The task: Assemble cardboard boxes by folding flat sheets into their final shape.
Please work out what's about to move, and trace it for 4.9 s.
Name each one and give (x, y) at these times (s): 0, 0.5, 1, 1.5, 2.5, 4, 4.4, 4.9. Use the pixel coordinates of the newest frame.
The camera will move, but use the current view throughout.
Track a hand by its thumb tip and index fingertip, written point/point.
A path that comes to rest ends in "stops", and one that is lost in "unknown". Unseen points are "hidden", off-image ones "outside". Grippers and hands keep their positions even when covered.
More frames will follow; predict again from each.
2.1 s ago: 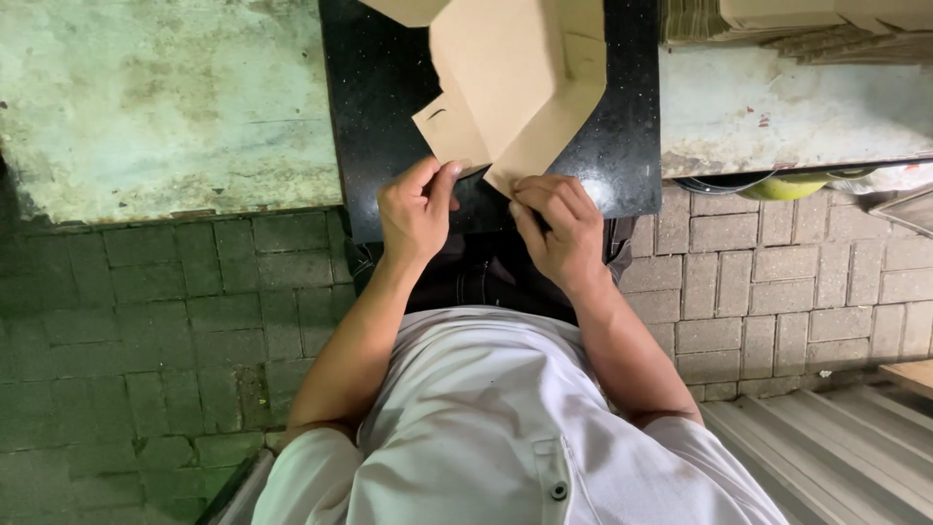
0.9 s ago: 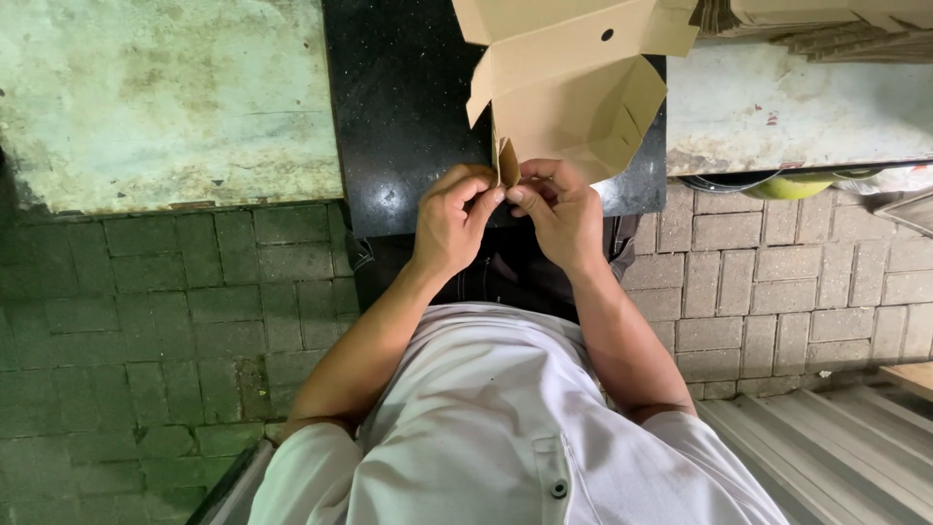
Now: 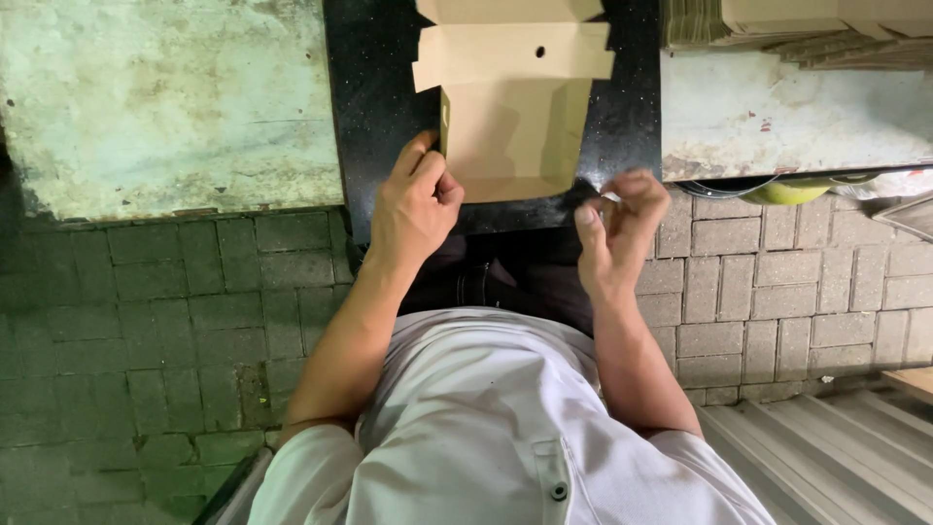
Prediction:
brown cardboard box: (510, 95) (520, 111) (479, 89) (466, 131) (456, 124) (552, 118) (555, 158) (581, 179)
left hand: (442, 171)/(433, 185) (457, 153)/(435, 152) (538, 119)/(539, 120) (531, 174)/(535, 174) (500, 173)/(486, 177) (520, 195)/(495, 157) (510, 229)/(530, 222) (532, 196)/(532, 188)
right hand: (586, 204)/(617, 184) (559, 163)/(597, 106) (552, 181)/(555, 171) (544, 164)/(547, 184) (528, 187)/(523, 157) (589, 227)/(570, 179) (581, 176)/(584, 180) (557, 189)/(546, 188)

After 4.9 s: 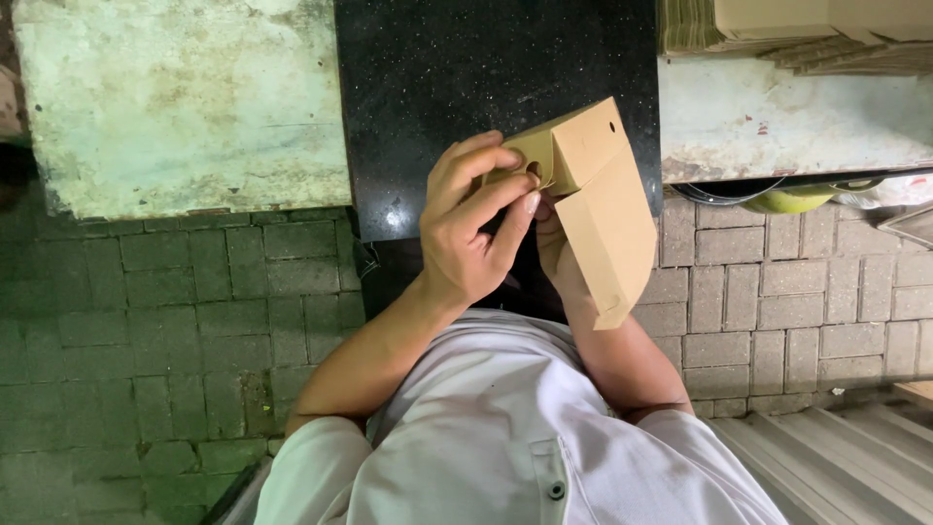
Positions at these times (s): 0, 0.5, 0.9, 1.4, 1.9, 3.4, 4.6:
brown cardboard box: (583, 175) (582, 181) (577, 174) (527, 157) (538, 179) (466, 117) (547, 144)
left hand: (536, 188)/(535, 182) (543, 194)/(544, 187) (548, 190)/(548, 202) (445, 140)/(459, 130) (488, 160)/(491, 162) (529, 171)/(523, 173) (478, 142)/(473, 112)
right hand: (560, 186)/(549, 186) (538, 185)/(548, 166) (546, 193)/(571, 157) (572, 190)/(646, 122) (609, 171)/(600, 150) (536, 170)/(547, 166) (641, 106)/(651, 78)

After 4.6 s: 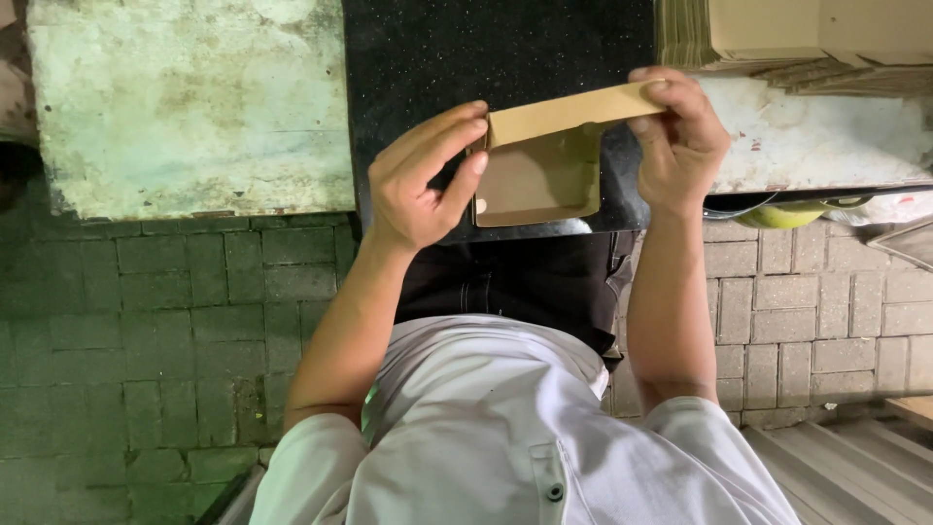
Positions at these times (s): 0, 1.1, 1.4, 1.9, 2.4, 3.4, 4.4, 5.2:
brown cardboard box: (547, 153) (588, 136) (588, 132) (587, 136) (541, 153) (536, 144) (541, 136) (536, 156)
left hand: (481, 150)/(477, 121) (534, 176)/(533, 172) (537, 181)/(534, 176) (545, 183)/(542, 178) (486, 159)/(494, 149) (465, 178)/(471, 156) (525, 211)/(530, 196) (540, 199)/(529, 128)
right hand: (637, 119)/(647, 93) (550, 179)/(559, 177) (548, 183)/(559, 184) (553, 192)/(555, 180) (584, 191)/(626, 156) (532, 215)/(552, 177) (529, 210)/(556, 143) (569, 126)/(549, 106)

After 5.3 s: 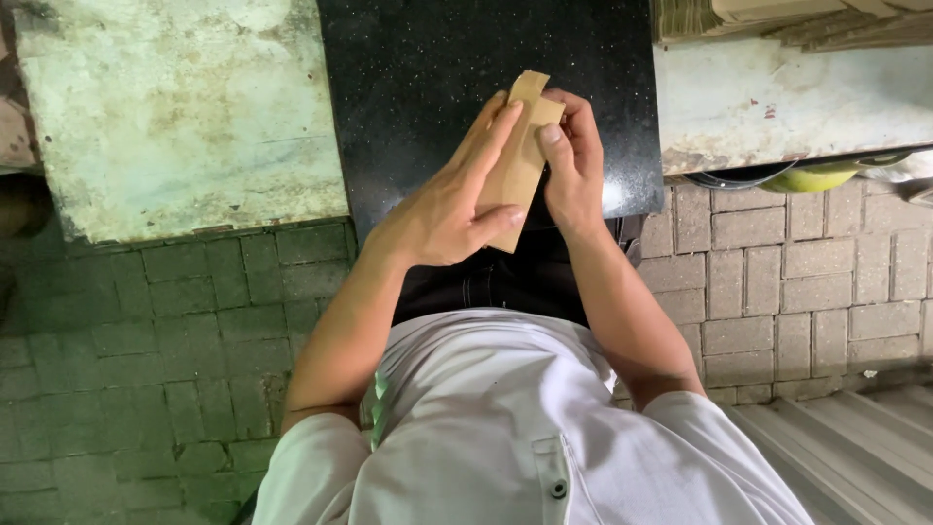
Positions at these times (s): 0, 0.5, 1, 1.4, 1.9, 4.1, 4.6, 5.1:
brown cardboard box: (520, 160) (497, 162) (506, 159) (509, 158) (544, 162) hidden outside hidden
brown cardboard box blank: (816, 6) (816, 6) (816, 6) (816, 6) (816, 6) (816, 6) (816, 6) outside
left hand: (519, 205)/(513, 99) (520, 183)/(527, 104) (511, 188)/(521, 121) (510, 180)/(526, 90) (524, 176)/(547, 129) unknown
right hand: (548, 124)/(539, 101) (520, 164)/(516, 109) (518, 174)/(523, 105) (515, 170)/(525, 112) (528, 175)/(540, 138) (511, 166)/(514, 152) (598, 131)/(607, 112) outside

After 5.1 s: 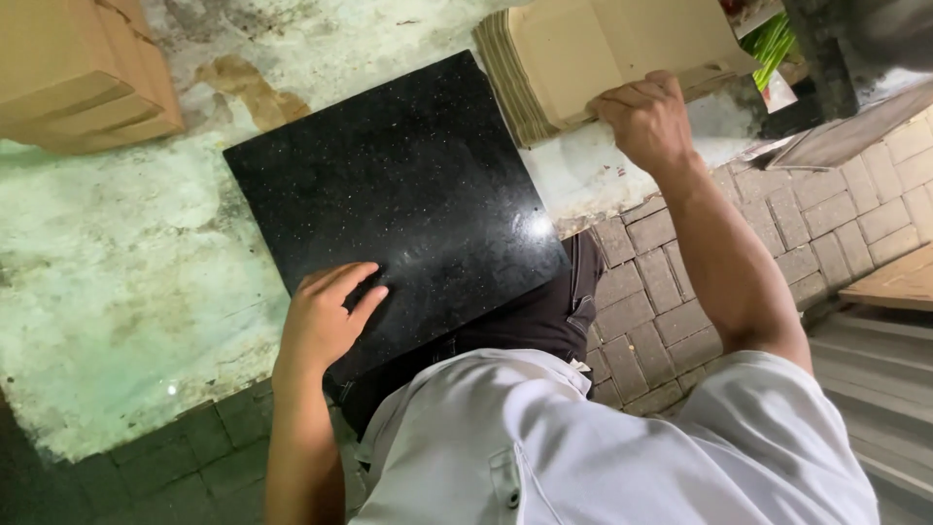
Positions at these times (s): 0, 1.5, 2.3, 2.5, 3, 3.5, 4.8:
brown cardboard box blank: (620, 41) (407, 175) (381, 158) (374, 165) (361, 168) (373, 162) (398, 163)
left hand: (383, 292)/(377, 264) (358, 197)/(315, 162) (416, 237)/(413, 241) (412, 231)/(414, 232) (422, 233)/(419, 221) (422, 231)/(424, 217) (378, 237)/(358, 212)
right hand: (603, 100)/(589, 104) (476, 203)/(479, 195) (453, 215)/(456, 193) (444, 225)/(449, 199) (434, 227)/(440, 202) (432, 223)/(435, 212) (444, 261)/(433, 238)

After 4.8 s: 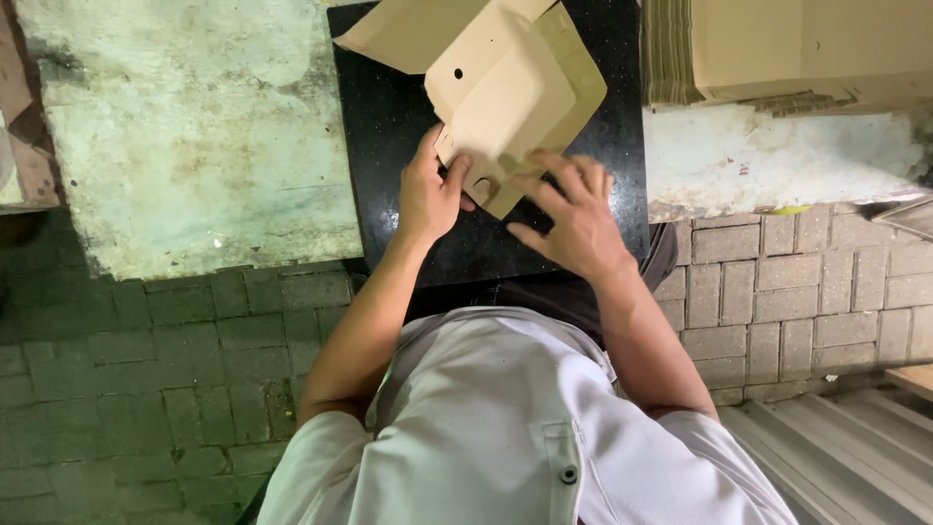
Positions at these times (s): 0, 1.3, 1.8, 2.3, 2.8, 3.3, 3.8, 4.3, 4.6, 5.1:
brown cardboard box blank: (499, 85) (535, 81) (566, 85) (557, 87) (533, 88) (501, 69) (481, 94) (475, 115) (467, 120) (466, 122)
left hand: (465, 159)/(452, 125) (497, 180)/(482, 149) (503, 186)/(503, 172) (468, 158)/(464, 168) (440, 154)/(442, 147) (577, 104)/(561, 89) (530, 131)/(529, 131) (528, 153)/(535, 144) (530, 156)/(540, 147) (521, 155)/(523, 147)
right hand: (523, 208)/(523, 180) (510, 177)/(512, 174) (509, 184)/(512, 169) (527, 204)/(528, 171) (557, 131)/(601, 74) (544, 155)/(565, 119) (558, 137)/(559, 159) (537, 143)/(540, 158) (539, 142)/(538, 157) (542, 158)/(539, 155)

